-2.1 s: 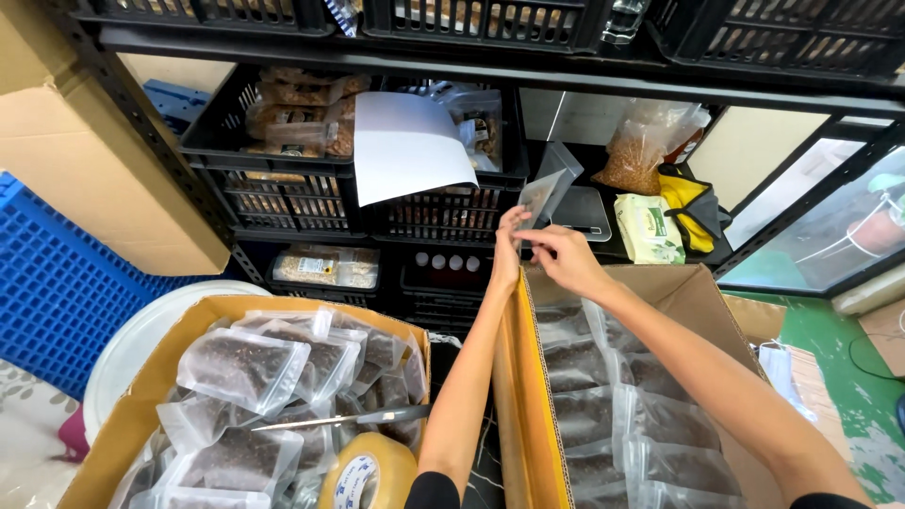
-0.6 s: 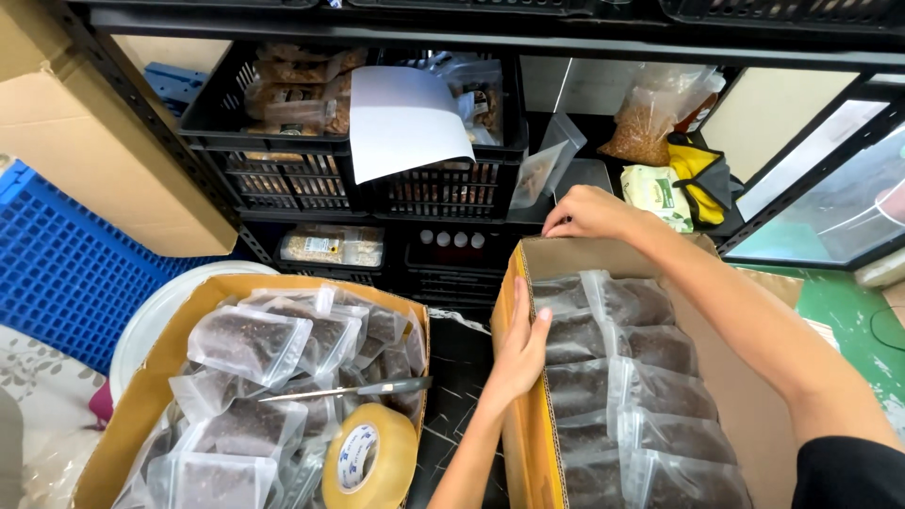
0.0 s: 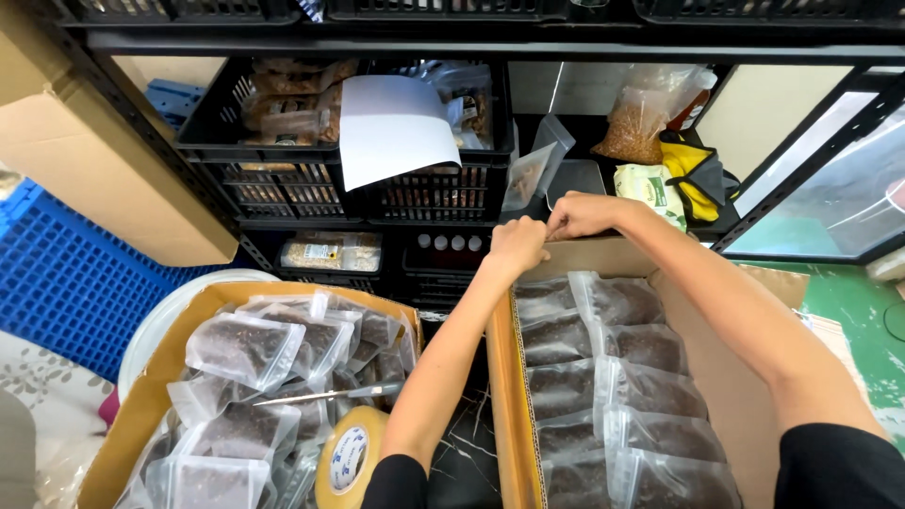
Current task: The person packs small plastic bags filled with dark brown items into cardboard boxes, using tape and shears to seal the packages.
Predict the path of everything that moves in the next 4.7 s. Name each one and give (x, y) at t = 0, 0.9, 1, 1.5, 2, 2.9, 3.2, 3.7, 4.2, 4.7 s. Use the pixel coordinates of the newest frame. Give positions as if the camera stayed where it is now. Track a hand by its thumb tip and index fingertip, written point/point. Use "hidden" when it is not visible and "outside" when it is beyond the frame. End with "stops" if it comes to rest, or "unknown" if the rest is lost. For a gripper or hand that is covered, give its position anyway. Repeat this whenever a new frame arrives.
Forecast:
roll of clear packing tape: (353, 458) (353, 458) (353, 458) (353, 458) (353, 458) (339, 466) (339, 483) (346, 475) (346, 493) (352, 488)
cardboard box with neat rows of bags: (629, 379) (635, 384) (637, 384) (635, 380) (578, 386) stops
left hand: (546, 260)/(536, 241) (505, 230)/(524, 246) (502, 232)/(526, 249) (499, 279)/(499, 265) outside/(505, 493) (323, 492)/(322, 444) outside/(307, 456) (354, 505)/(320, 458) outside/(320, 475) (367, 506)/(308, 472)
right hand: (549, 242)/(540, 244) (541, 263)/(543, 256) (540, 263)/(543, 255) (544, 253)/(556, 239) (379, 414)/(354, 399) (363, 405)/(338, 375) (361, 468)/(307, 443) (380, 459)/(332, 442) (384, 468)/(342, 459) (383, 476)/(343, 457)

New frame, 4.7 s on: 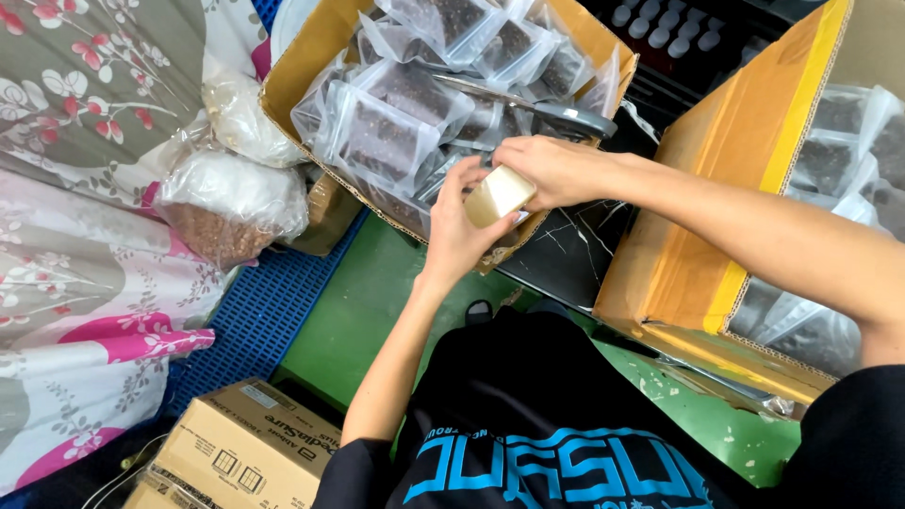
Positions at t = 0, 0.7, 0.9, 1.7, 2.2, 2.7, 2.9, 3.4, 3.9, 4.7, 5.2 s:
roll of clear packing tape: (499, 199) (511, 161) (515, 161) (510, 150) (513, 174) (507, 125) (492, 167) stops
black-handled shears: (534, 106) (534, 106) (534, 106) (534, 106) (534, 106) (534, 106) (534, 106) (537, 139) (627, 107) (566, 95) (560, 101)
left hand: (516, 217)/(477, 158) (514, 217)/(476, 153) (522, 206)/(476, 151) (505, 182)/(492, 137) (489, 177)/(506, 172) (347, 101)/(367, 106) (432, 76)/(455, 81) (471, 105)/(468, 103) (398, 58)/(419, 77) outside outside
right hand: (528, 207)/(499, 171) (517, 147)/(506, 115) (517, 152)/(509, 116) (530, 137)/(512, 104) (524, 151)/(492, 114) (515, 128)/(509, 134) (530, 106)/(527, 108) (546, 157)/(526, 135) (629, 159)/(631, 98) (576, 119)/(574, 88) (646, 64)/outside

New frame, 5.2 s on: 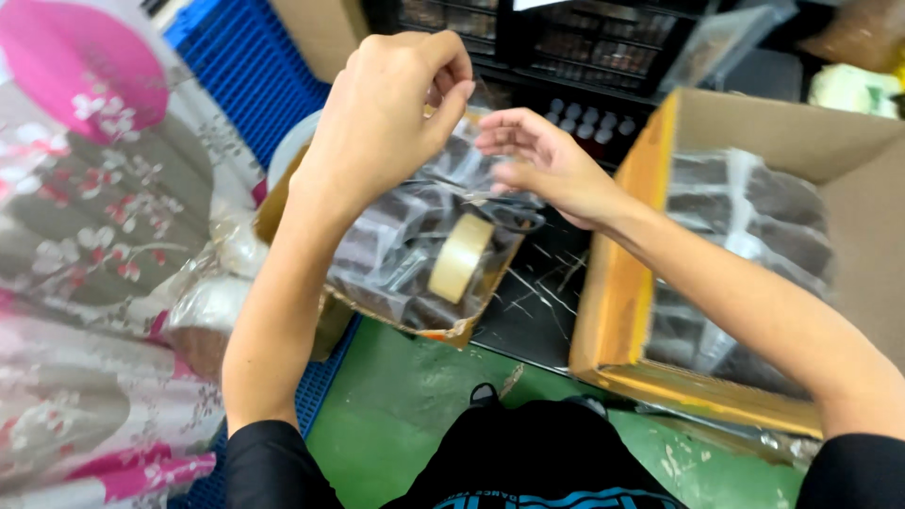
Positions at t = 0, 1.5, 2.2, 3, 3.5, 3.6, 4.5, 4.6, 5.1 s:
cardboard box with neat rows of bags: (735, 262) (714, 221) (728, 246) (758, 259) (750, 254) stops
plastic bag of dark brown items: (400, 144) (400, 144) (400, 144) (400, 144) (405, 148) (416, 123) (699, 182) (697, 179) (699, 165)
plastic bag of dark brown items: hidden hidden hidden hidden hidden hidden (382, 139) (381, 133) (659, 42)
left hand: (458, 88)/(456, 93) (768, 140)/(749, 134) (798, 156)/(798, 141) (686, 105)/(697, 92) (373, 140)/(364, 145) (410, 113)/(400, 124) (420, 165)/(411, 127) (391, 132)/(400, 121) (624, 26)/(667, 10)
right hand: (504, 168)/(490, 125) (820, 187)/(819, 167) (842, 162)/(845, 151) (842, 137)/(851, 123) (755, 85)/(743, 78) (707, 87)/(684, 96) (652, 196)/(660, 158) (661, 179)/(663, 152) (625, 133)/outside

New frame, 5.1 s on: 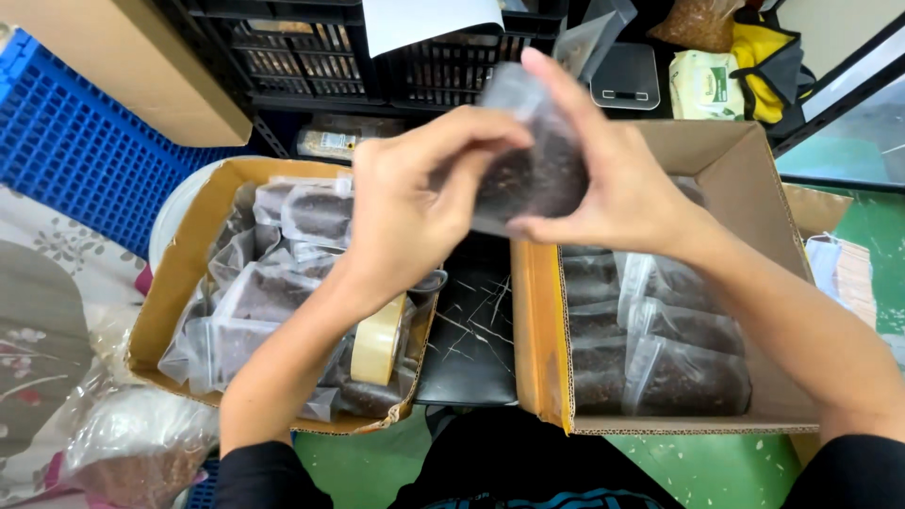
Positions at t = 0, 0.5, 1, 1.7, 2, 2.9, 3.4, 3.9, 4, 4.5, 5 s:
plastic bag of dark brown items: (520, 153) (623, 220) (604, 215) hidden hidden hidden hidden hidden hidden hidden hidden
plastic bag of dark brown items: (320, 216) (340, 208) (338, 205) (614, 191) stops
plastic bag of dark brown items: hidden hidden hidden (271, 313) (292, 309) (330, 195) (686, 189) (630, 230) (628, 229) (630, 232) (626, 236)
plastic bag of dark brown items: hidden hidden hidden hidden hidden (203, 323) (530, 152) (622, 159) (620, 166) (567, 171) (583, 175)
plastic bag of dark brown items: hidden hidden hidden hidden hidden (254, 333) (474, 275) (545, 275) (545, 285) (513, 284) (519, 290)
left hand: (477, 142)/(518, 128) (321, 205)/(293, 190) (303, 188)/(299, 190) (199, 306)/(203, 300) (239, 309)/(232, 313) (183, 264)/(184, 270) (459, 159)/(446, 179) (525, 165)/(512, 181) (519, 171)/(507, 187) (480, 184)/(469, 197) (494, 176)/(487, 187)
right hand: (513, 228)/(530, 73) (615, 261)/(606, 267) (569, 248)/(569, 198) (288, 275)/(293, 241) (287, 301)/(298, 254) (338, 202)/(320, 169) (708, 196)/(729, 181) (562, 288)/(578, 204) (561, 253)/(569, 187) (583, 264)/(573, 199) (572, 309)/(557, 245)

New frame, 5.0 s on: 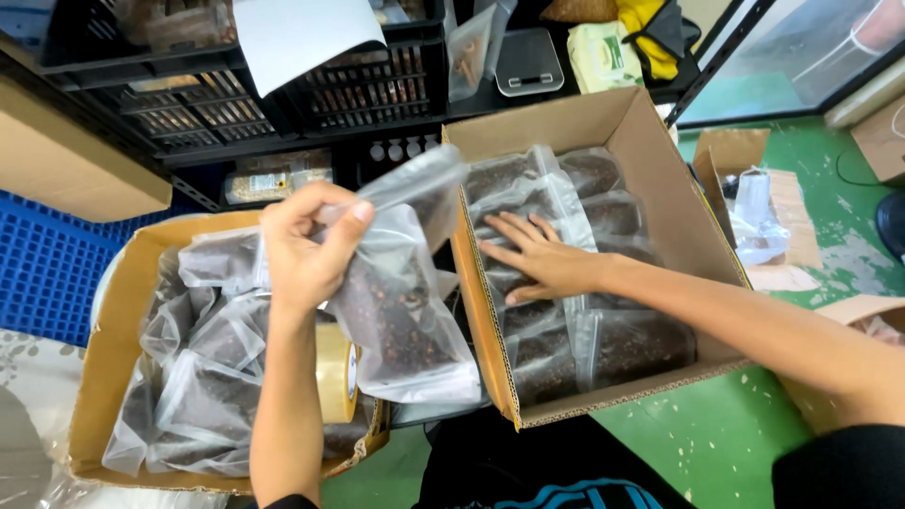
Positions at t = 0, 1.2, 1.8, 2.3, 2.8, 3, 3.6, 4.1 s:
plastic bag of dark brown items: (526, 223) (545, 221) (545, 221) (545, 221) (545, 221) hidden hidden hidden
plastic bag of dark brown items: (417, 191) (534, 272) (549, 281) (549, 281) (549, 281) (549, 281) hidden hidden
plastic bag of dark brown items: (404, 311) (414, 331) (491, 277) (574, 355) (561, 353) (566, 354) (566, 354) hidden
plastic bag of dark brown items: hidden hidden hidden (447, 233) (487, 242) (519, 239) (277, 260) (241, 348)
left hand: (369, 199)/(365, 211) (408, 219)/(412, 173) (460, 173)/(460, 185) (433, 128)/(426, 178) (513, 135)/(492, 171) (538, 153)/(516, 184) (160, 305)/(139, 300) (130, 435)/(82, 402)
right hand: (505, 301)/(477, 242) (539, 316)/(496, 278) (519, 304)/(498, 235) (592, 359)/(565, 329) (547, 324)/(546, 326) (548, 269)/(539, 200) (272, 294)/(275, 259) (234, 330)/(240, 316)

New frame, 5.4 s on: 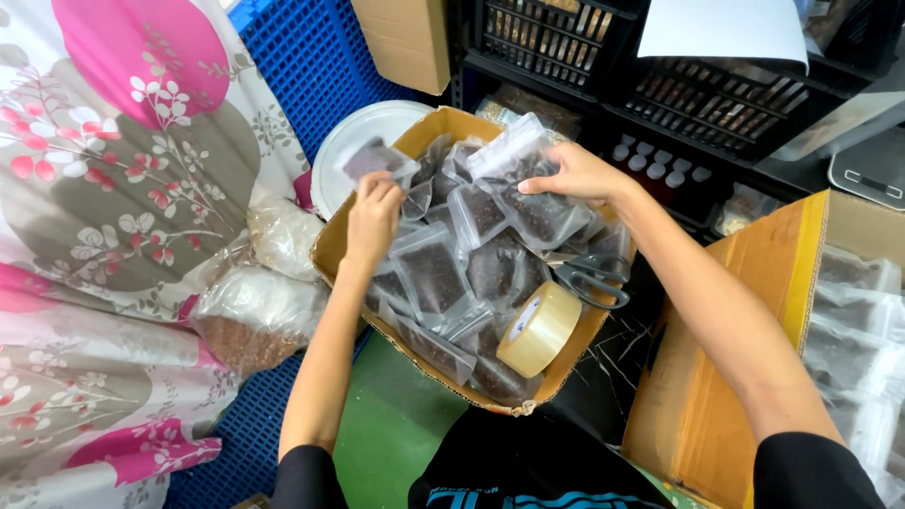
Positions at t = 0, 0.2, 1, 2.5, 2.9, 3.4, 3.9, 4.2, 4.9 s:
plastic bag of dark brown items: (530, 184) (543, 175) (564, 153) (542, 206) (574, 212) (613, 163) outside outside outside
bunch of plastic bags of dark brown items: (379, 164) (382, 162) (440, 203) (464, 188) (478, 213) (484, 225) (489, 215) (564, 202) (795, 320)
left hand: (403, 193)/(400, 199) (424, 198)/(420, 192) (437, 210)/(436, 212) (435, 201)/(458, 191) (486, 198)/(524, 161) (532, 194)/(548, 194) (529, 199)/(525, 200) (561, 189)/(569, 190) (751, 322)/(786, 328)
right hand: (525, 181)/(533, 172) (527, 176)/(535, 166) (548, 159)/(555, 148) (528, 180)/(532, 169) (548, 213)/(555, 201) (614, 175)/(595, 143) outside outside (899, 318)/outside

